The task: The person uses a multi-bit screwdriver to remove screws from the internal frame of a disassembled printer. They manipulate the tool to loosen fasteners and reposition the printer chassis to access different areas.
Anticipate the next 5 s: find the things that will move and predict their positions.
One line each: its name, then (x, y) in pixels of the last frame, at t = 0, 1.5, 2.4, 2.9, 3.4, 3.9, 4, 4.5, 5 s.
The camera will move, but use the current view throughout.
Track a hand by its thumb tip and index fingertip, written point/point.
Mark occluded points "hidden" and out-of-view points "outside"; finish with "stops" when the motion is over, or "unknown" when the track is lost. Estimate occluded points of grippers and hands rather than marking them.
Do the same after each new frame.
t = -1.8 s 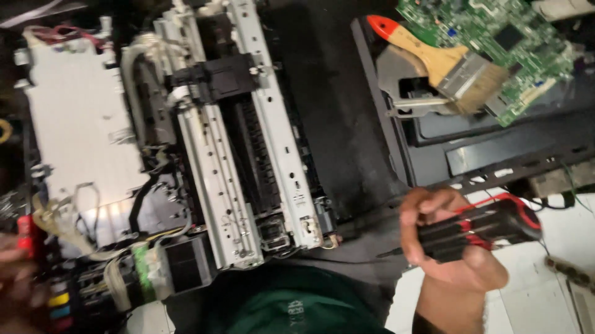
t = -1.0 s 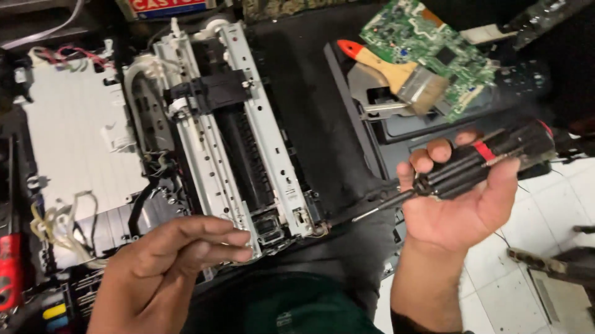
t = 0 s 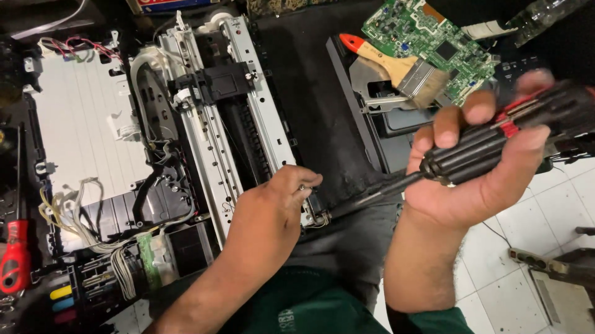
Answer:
black and red multi-bit screwdriver: (488, 141) (447, 190) (430, 173) (402, 133) (380, 134) (367, 141) (358, 143) (335, 153) (347, 154)
left hand: (299, 196)/(311, 177) (319, 195)/(322, 185) (278, 203)/(301, 155) (249, 200)/(261, 175) (253, 199)/(263, 174) (256, 201)/(266, 177) (256, 202)/(266, 178) (256, 203)/(268, 180) (298, 190)/(293, 177)
right hand: (533, 135)/(530, 89) (445, 228)/(434, 181) (404, 205)/(426, 141) (373, 164)/(388, 112) (350, 161)/(359, 115) (335, 167)/(342, 121) (328, 169)/(335, 124) (322, 185)/(316, 135) (330, 184)/(325, 130)

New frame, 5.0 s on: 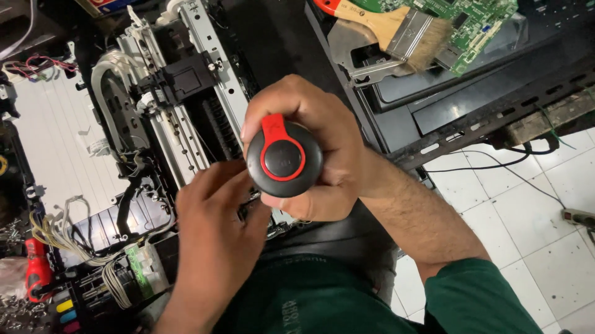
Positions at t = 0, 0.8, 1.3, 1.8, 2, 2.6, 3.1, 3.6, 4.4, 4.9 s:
black and red multi-bit screwdriver: (284, 159) (322, 133) (330, 136) (307, 147) (303, 152) (282, 170) (288, 178) (311, 172) (281, 149) (291, 158)
left hand: (269, 191)/(262, 177) (293, 174)/(292, 169) (296, 175)/(289, 179) (279, 182)/(279, 186) (286, 177)/(284, 183) (288, 181)/(283, 180) (285, 183)/(277, 189) (275, 186)/(277, 195) (306, 195)/(300, 154) (313, 194)/(310, 148)
right hand: (267, 197)/(249, 135) (285, 167)/(290, 104) (292, 168)/(299, 108) (277, 179)/(273, 125) (277, 184)/(271, 129) (273, 197)/(252, 146) (280, 205)/(253, 160) (287, 203)/(272, 156) (271, 209)/(262, 125) (286, 207)/(254, 94)

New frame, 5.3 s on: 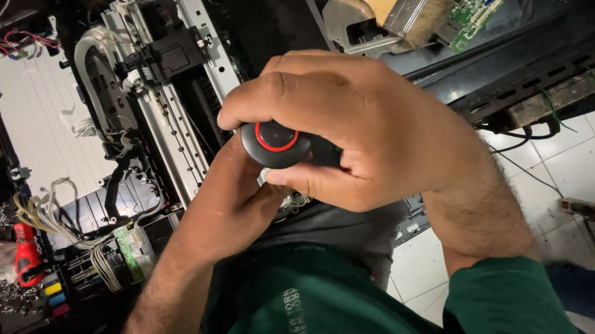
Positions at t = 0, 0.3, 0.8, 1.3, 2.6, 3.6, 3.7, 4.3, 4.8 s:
black and red multi-bit screwdriver: (276, 141) (276, 147) (267, 141) (266, 132) (261, 157) (260, 164) (261, 147) (277, 162) (249, 136)
left hand: (291, 178)/(301, 143) (288, 182)/(301, 135) (303, 163)/(287, 157) (314, 159)/(308, 124) (309, 164)/(296, 150) (294, 183)/(297, 162) (292, 177)/(284, 145) (299, 175)/(281, 149) (292, 182)/(280, 161)
right hand: (264, 168)/(233, 121) (257, 172)/(238, 122) (230, 168)/(258, 110) (272, 165)/(240, 123) (245, 159)/(262, 122) (255, 198)/(282, 118) (250, 200)/(278, 117) (247, 195)/(317, 119) (258, 211)/(321, 141)

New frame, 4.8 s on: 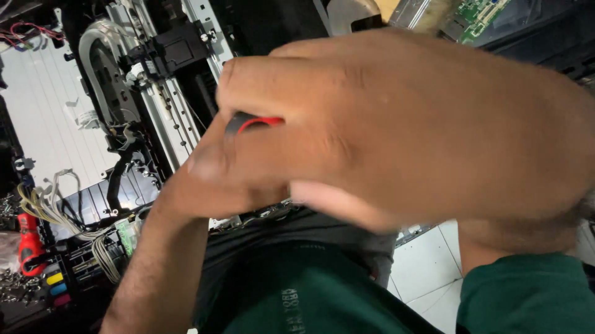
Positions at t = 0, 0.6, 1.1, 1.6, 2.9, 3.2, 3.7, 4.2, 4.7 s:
black and red multi-bit screwdriver: (255, 125) (251, 153) (236, 112) (257, 133) (260, 150) (262, 145) (253, 161) (267, 173) (246, 175)
left hand: (297, 174)/(286, 152) (298, 170)/(280, 156) (297, 144)/(289, 121) (308, 165)/(284, 137) (305, 171)/(301, 140) (287, 188)/(302, 138) (298, 173)/(292, 167) (288, 204)/(300, 171) (279, 189)/(267, 192)
right hand: (263, 201)/(328, 130) (257, 187)/(311, 117) (260, 189)/(307, 122) (265, 207)/(307, 147) (247, 169)/(265, 106) (255, 156)/(271, 92) (261, 166)/(272, 109) (273, 162)/(281, 108) (250, 165)/(247, 115)

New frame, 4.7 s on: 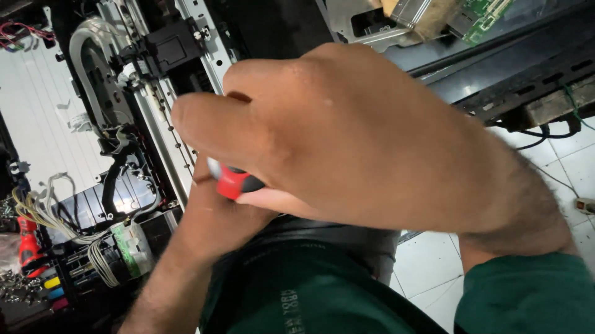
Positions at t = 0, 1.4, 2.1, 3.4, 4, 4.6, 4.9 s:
black and red multi-bit screwdriver: (236, 180) (282, 132) (388, 57) (239, 67) (229, 80) (254, 87) (254, 87)
left hand: (274, 192)/(261, 195) (267, 149)/(274, 156) (305, 149)/(304, 176) (306, 112)/(292, 121) (309, 98)/(276, 57) (315, 102)/(292, 88) (314, 106)/(294, 88)
right hand: (238, 172)/(229, 122) (203, 150)/(241, 128) (455, 34)/(345, 41) (287, 147)/(300, 154) (306, 147)/(339, 154) (316, 141)/(339, 145) (307, 142)/(320, 145)

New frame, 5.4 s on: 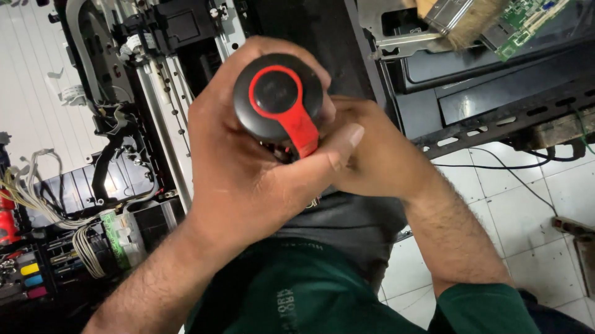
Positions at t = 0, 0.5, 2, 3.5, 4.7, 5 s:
black and red multi-bit screwdriver: (279, 102) (305, 107) (275, 93) (285, 139) (313, 194) (287, 135)
left hand: (355, 129)/(324, 89) (346, 140)/(336, 128) (338, 114)/(311, 136) (359, 166)/(336, 126) (371, 177)/(344, 168) (364, 160)/(344, 150)
right hand: (312, 152)/(316, 157) (317, 152)/(322, 154) (296, 163)/(305, 158) (302, 162)/(316, 160) (311, 169)/(313, 169) (305, 164)/(315, 156)

